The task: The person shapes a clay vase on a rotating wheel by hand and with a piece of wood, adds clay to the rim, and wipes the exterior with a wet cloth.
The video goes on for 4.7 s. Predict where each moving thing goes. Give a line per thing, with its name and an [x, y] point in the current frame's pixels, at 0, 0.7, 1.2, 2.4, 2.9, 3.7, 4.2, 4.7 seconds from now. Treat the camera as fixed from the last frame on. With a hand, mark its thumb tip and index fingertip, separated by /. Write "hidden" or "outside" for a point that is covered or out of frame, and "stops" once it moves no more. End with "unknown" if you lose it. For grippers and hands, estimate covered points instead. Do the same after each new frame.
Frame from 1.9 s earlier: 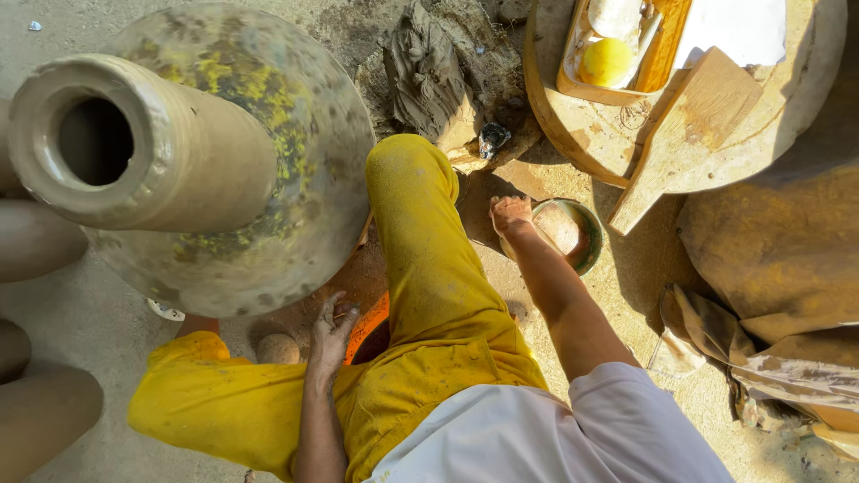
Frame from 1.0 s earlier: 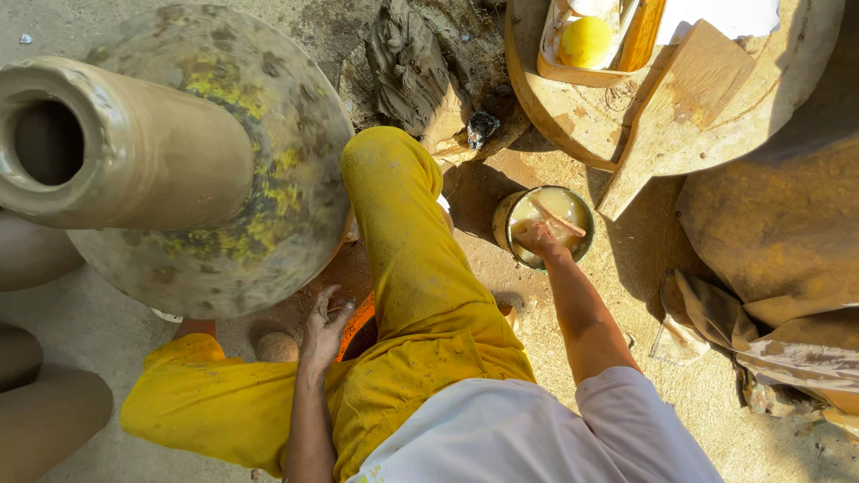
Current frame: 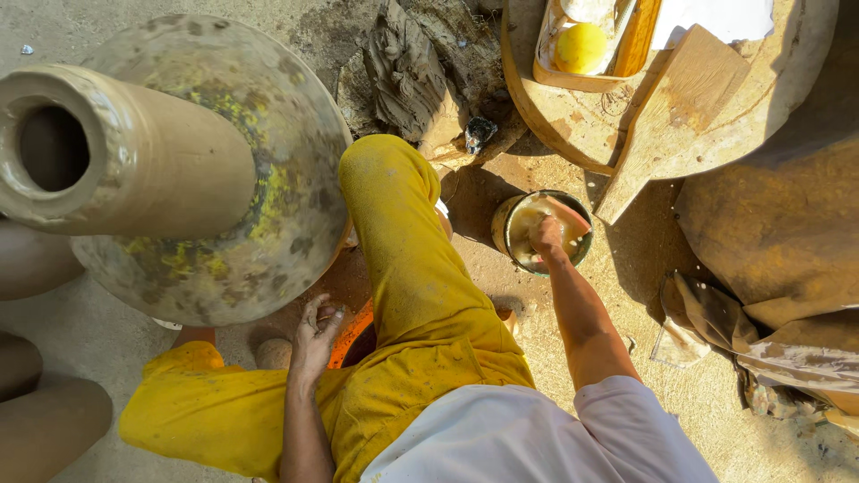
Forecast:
round pottery wheel: [211, 172] [211, 172] [211, 172] [211, 172] [211, 172] [244, 190] [243, 178] [269, 175]
wet red patterned cloth: hidden [544, 222] [544, 238] [638, 214] [716, 122] outside outside hidden
left hand: [339, 312]/[326, 293] [310, 323]/[290, 284] [440, 295]/[448, 236] [654, 222]/[665, 203] [735, 101]/[754, 87] [181, 306]/[170, 307] [282, 286]/[274, 301] [182, 260]/[154, 270]
right hand: [527, 220]/[529, 208] [536, 210]/[536, 219] [571, 238]/[568, 219] [551, 257]/[541, 236] [596, 205]/[611, 183] [77, 70]/[48, 29] outside unknown

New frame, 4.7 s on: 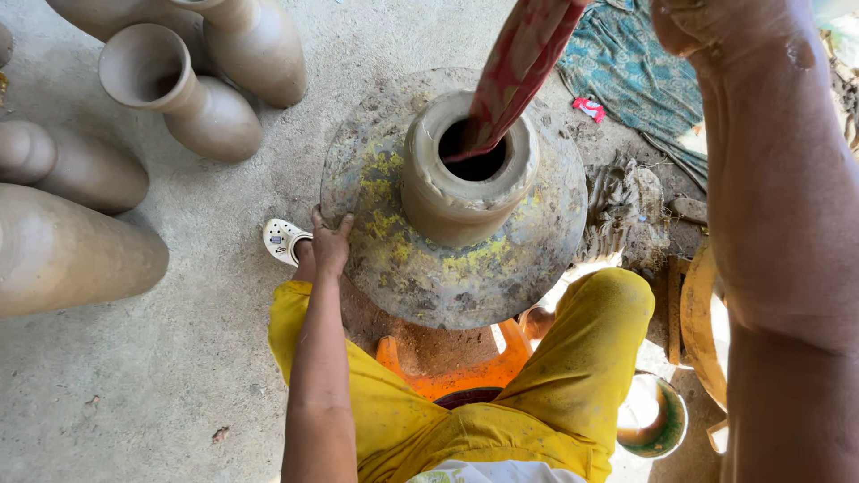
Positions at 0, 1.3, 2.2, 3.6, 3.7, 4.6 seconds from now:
left hand: [349, 216]/[314, 203] [363, 249]/[334, 248] [369, 258]/[328, 258] [492, 361]/[495, 354] [446, 307]/[454, 301] [505, 360]/[496, 347]

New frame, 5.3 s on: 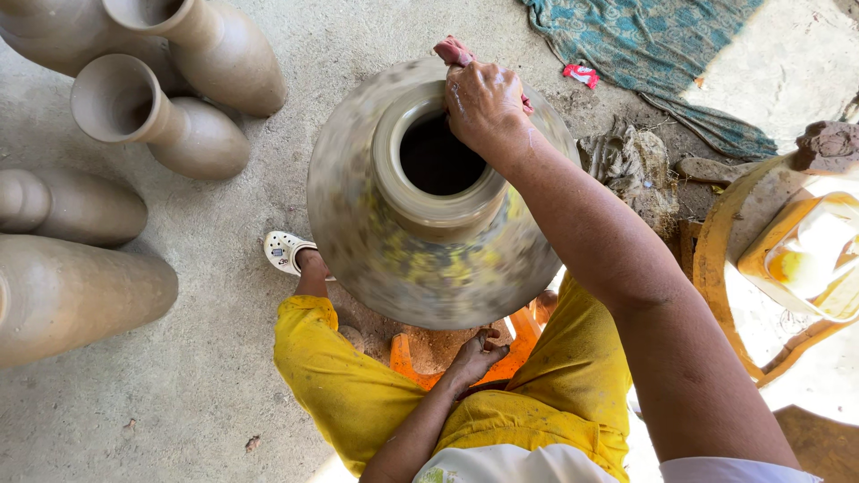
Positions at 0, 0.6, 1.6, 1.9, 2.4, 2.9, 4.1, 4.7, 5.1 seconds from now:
left hand: [507, 350]/[499, 336] [490, 346]/[492, 335] [311, 236]/[295, 247] [473, 325]/[479, 325] [510, 357]/[501, 339] [508, 365]/[497, 337] [310, 219]/[285, 228] [313, 246]/[299, 247] [334, 256]/[318, 255]
right hand: [459, 109]/[473, 87] [453, 119]/[471, 94] [448, 119]/[466, 94] [444, 121]/[465, 90] [453, 118]/[473, 87] [443, 119]/[467, 90] [442, 119]/[468, 94] [447, 114]/[472, 88] [441, 117]/[473, 89]

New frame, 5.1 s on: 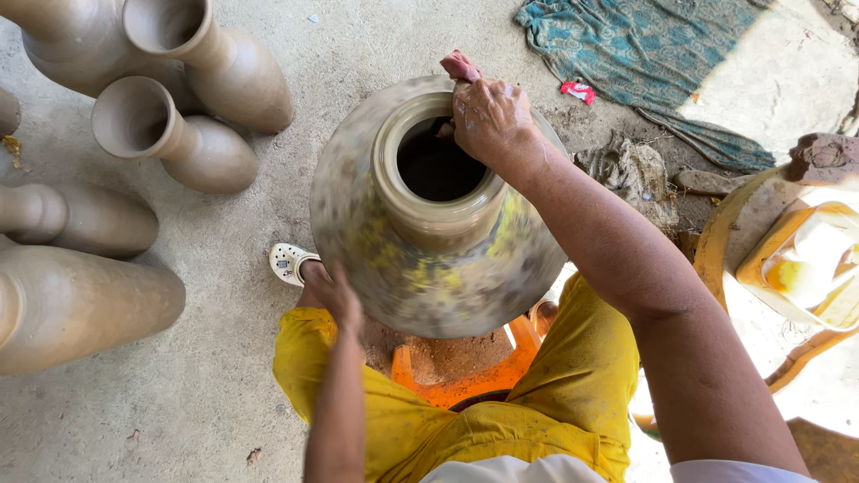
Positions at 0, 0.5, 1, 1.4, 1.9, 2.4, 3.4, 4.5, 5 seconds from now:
left hand: [339, 265]/[324, 264] [506, 355]/[509, 343] [421, 289]/[423, 284] [424, 314]/[413, 310] [475, 346]/[476, 331] [385, 293]/[379, 287] [509, 362]/[500, 347] [322, 214]/[314, 205] [517, 359]/[512, 345]
right hand: [443, 131]/[474, 104] [434, 125]/[464, 88] [444, 129]/[473, 100] [442, 127]/[472, 100] [441, 127]/[474, 98] [446, 115]/[474, 94] [447, 122]/[483, 100] [455, 117]/[485, 99] [457, 110]/[479, 94]

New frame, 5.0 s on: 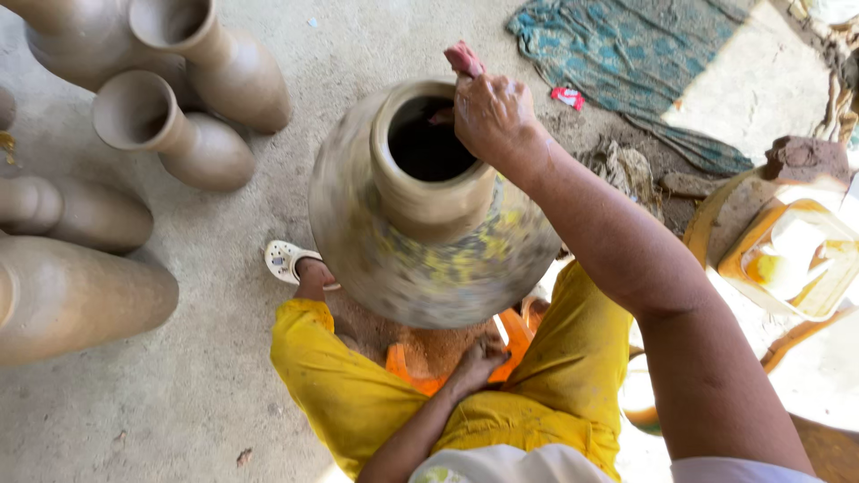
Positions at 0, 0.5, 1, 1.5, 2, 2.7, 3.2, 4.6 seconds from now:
left hand: [511, 359]/[505, 346] [440, 315]/[445, 307] [444, 324]/[439, 311] [508, 363]/[500, 348] [509, 368]/[498, 349] [362, 245]/[362, 239] [502, 365]/[499, 349] [496, 358]/[484, 341]
right hand: [454, 111]/[475, 97] [445, 112]/[477, 90] [459, 103]/[472, 92] [453, 106]/[480, 86] [465, 105]/[484, 87] [446, 125]/[477, 83] [477, 105]/[473, 92] [489, 110]/[484, 83]

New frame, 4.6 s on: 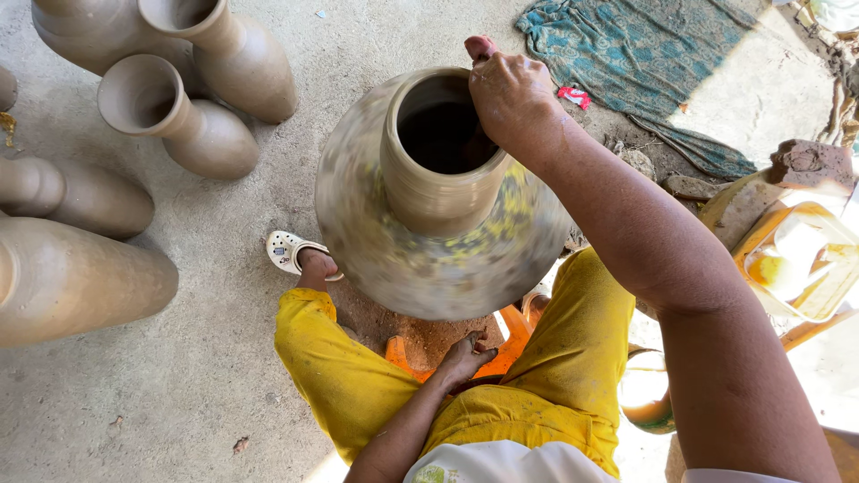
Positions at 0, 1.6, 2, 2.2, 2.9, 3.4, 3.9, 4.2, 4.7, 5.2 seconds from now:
round pottery wheel: [442, 197] [461, 193] [461, 193] [461, 193] [461, 193] [461, 193] [432, 195] [449, 188] stops
wet cylindrical clay vase: [446, 149] [456, 145] [456, 145] [456, 145] [456, 145] [456, 145] [456, 145] [456, 145] [448, 131] [449, 131]
wet red patterned cloth: [479, 50] [500, 102] [820, 234] outside [609, 351] [609, 351] hidden hidden hidden hidden
small flat wooden scraper: hidden hidden hidden hidden hidden hidden [757, 206] [514, 129] [509, 126] [506, 131]
left hand: [496, 353]/[484, 335] [491, 356]/[480, 331] [464, 358]/[455, 333] [463, 358]/[454, 332] [465, 360]/[456, 331] [418, 275]/[412, 258] [487, 338]/[477, 315] [479, 146]/[455, 130] [498, 63]/[474, 87] [504, 56]/[481, 88]
right hand: [500, 101]/[496, 73] [551, 68]/[564, 57] outside [790, 333]/[791, 314] [610, 390]/[617, 364] [644, 429]/[650, 421] [727, 249]/[739, 236] [515, 135]/[512, 117] [509, 138]/[506, 112] [505, 142]/[502, 117]

